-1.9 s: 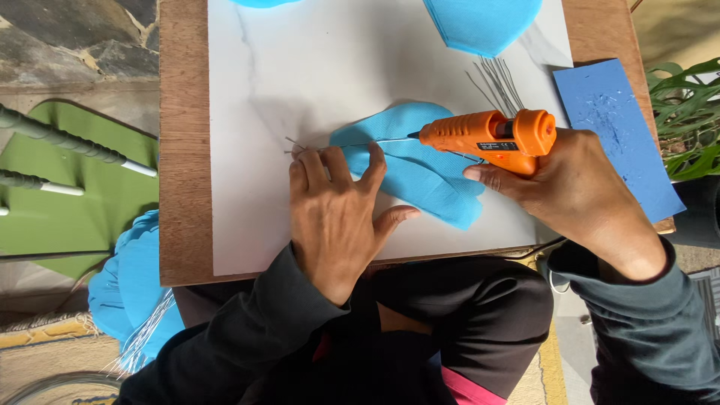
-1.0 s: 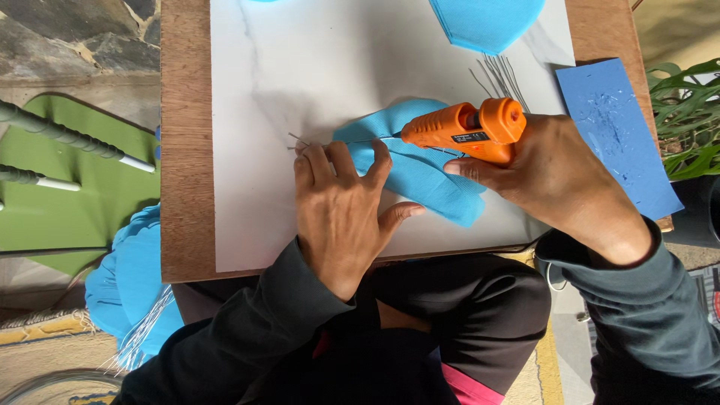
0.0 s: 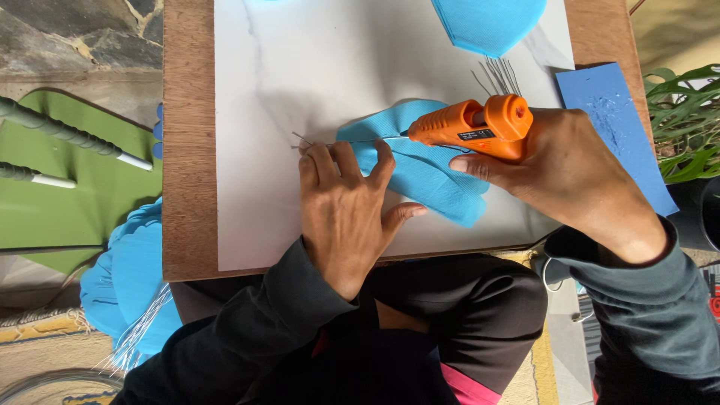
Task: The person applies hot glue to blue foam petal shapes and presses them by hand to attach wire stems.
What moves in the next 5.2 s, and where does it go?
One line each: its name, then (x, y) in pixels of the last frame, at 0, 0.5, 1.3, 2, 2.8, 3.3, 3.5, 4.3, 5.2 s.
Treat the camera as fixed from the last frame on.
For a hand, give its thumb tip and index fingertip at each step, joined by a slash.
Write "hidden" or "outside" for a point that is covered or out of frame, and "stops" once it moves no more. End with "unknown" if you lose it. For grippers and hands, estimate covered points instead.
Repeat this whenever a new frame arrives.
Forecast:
orange hot glue gun: (476, 125) (468, 123) (472, 122) (485, 123) (499, 120) (491, 119) (491, 120) (498, 120) (506, 120)
right hand: (458, 165)/(464, 135) (449, 163)/(461, 141) (452, 166)/(464, 143) (466, 166)/(488, 149) (483, 161)/(494, 139) (472, 160)/(483, 130) (472, 163)/(490, 136) (480, 159)/(486, 129) (485, 161)/(483, 121)

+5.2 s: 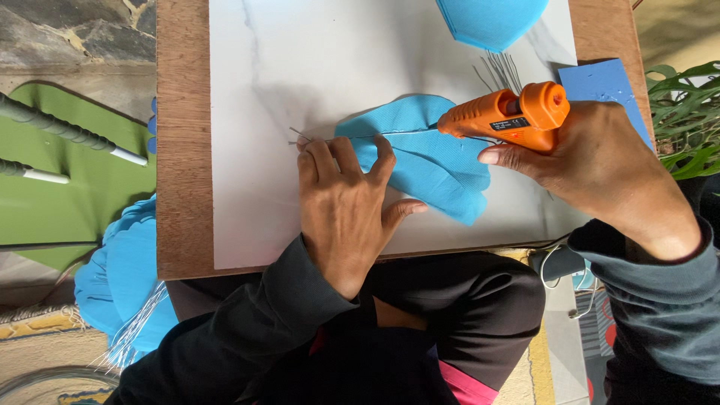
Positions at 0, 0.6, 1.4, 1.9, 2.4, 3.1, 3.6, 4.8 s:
orange hot glue gun: (509, 116) (504, 112) (512, 109) (521, 105) (519, 114) (525, 112) (512, 107) (514, 104)
right hand: (487, 158)/(485, 116) (483, 153)/(498, 124) (488, 150)/(505, 122) (496, 147)/(518, 135) (491, 159)/(514, 122) (495, 162)/(487, 108) (484, 152)/(500, 126) (485, 152)/(500, 120)

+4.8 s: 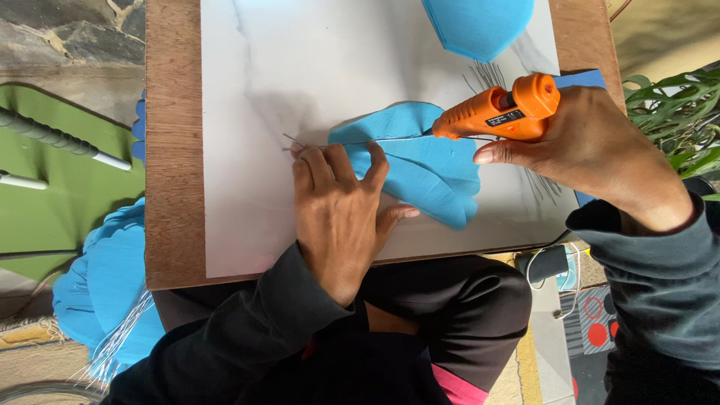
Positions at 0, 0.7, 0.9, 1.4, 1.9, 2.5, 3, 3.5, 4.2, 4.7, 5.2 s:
orange hot glue gun: (503, 113) (510, 110) (511, 109) (513, 109) (517, 109) (517, 108) (519, 110) (523, 111) (500, 112) stops
right hand: (476, 159)/(489, 127) (488, 159)/(486, 130) (487, 162)/(500, 138) (489, 162)/(505, 137) (490, 163)/(544, 131) (494, 160)/(513, 131) (493, 165)/(520, 133) (498, 163)/(522, 132) (478, 163)/(507, 138) (470, 161)/(473, 128) (478, 162)/(489, 133)

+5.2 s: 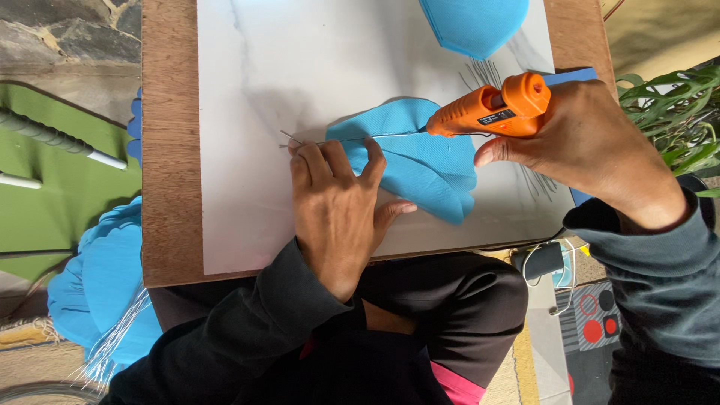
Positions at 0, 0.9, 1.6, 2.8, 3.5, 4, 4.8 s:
orange hot glue gun: (495, 110) (496, 109) (495, 110) (505, 107) (516, 110) (640, 156) (596, 172)
right hand: (475, 158)/(486, 129) (476, 159)/(479, 123) (472, 160)/(472, 116) (483, 160)/(495, 124) (490, 159)/(523, 127) (618, 166)/(664, 152) (587, 193)/(637, 123)

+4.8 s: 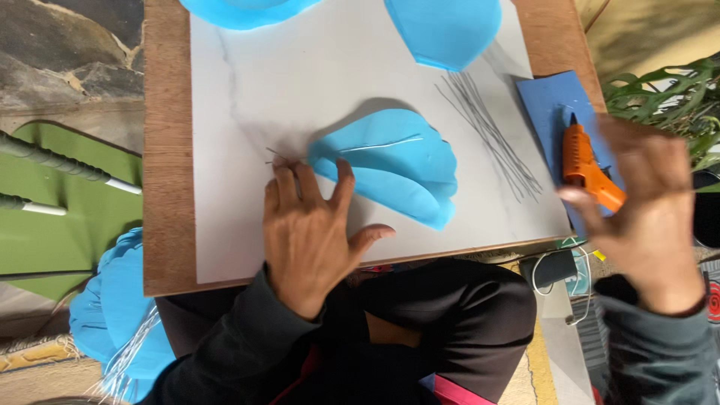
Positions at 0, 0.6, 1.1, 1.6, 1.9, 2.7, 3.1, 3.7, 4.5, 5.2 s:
blue foam petal with wire stems: (391, 166) (371, 179) (370, 188) (370, 190) (369, 190) (374, 184) (385, 183) (381, 182) (383, 178) (385, 173)
left hand: (398, 228)/(339, 160) (366, 230)/(319, 159) (371, 241)/(323, 165) (379, 246)/(327, 167) (381, 245)/(326, 169) (360, 253)/(323, 181) (344, 216)/(325, 182) (337, 217)/(323, 182) (356, 200)/(340, 172) (371, 196)/(361, 169)
right hand: (556, 194)/(598, 123) (354, 151)/(324, 124) (349, 154)/(326, 153) (348, 159)/(324, 157) (349, 157)/(324, 163) (352, 163)/(332, 167) (349, 167)/(338, 171) (359, 172)/(337, 172) (371, 179)/(350, 163) (384, 182)/(371, 159)

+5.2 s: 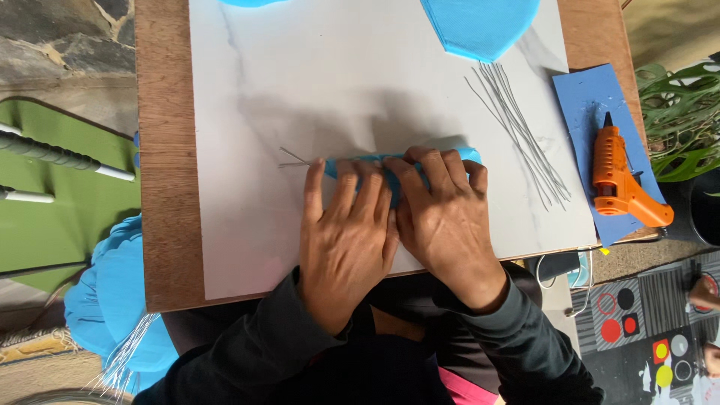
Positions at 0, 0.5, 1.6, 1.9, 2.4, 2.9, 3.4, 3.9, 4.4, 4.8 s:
blue foam petal with wire stems: (405, 179) (405, 175) (422, 175) (426, 183) (430, 187) (432, 185) (435, 180) (436, 179) (424, 182) (403, 187)
left hand: (393, 209)/(382, 179) (394, 210)/(383, 173) (400, 209)/(401, 157) (403, 191)/(403, 165) (413, 193)/(423, 156) (422, 210)/(432, 158) (419, 207)/(430, 157) (416, 204)/(427, 159) (413, 224)/(404, 171) (357, 218)/(342, 174)
right hand: (405, 191)/(392, 166) (409, 191)/(401, 162) (444, 193)/(446, 160) (474, 180)/(456, 153) (456, 150)/(442, 155) (463, 190)/(446, 154) (468, 195)/(454, 156) (468, 198)/(461, 153) (461, 199)/(440, 164) (422, 201)/(405, 164)

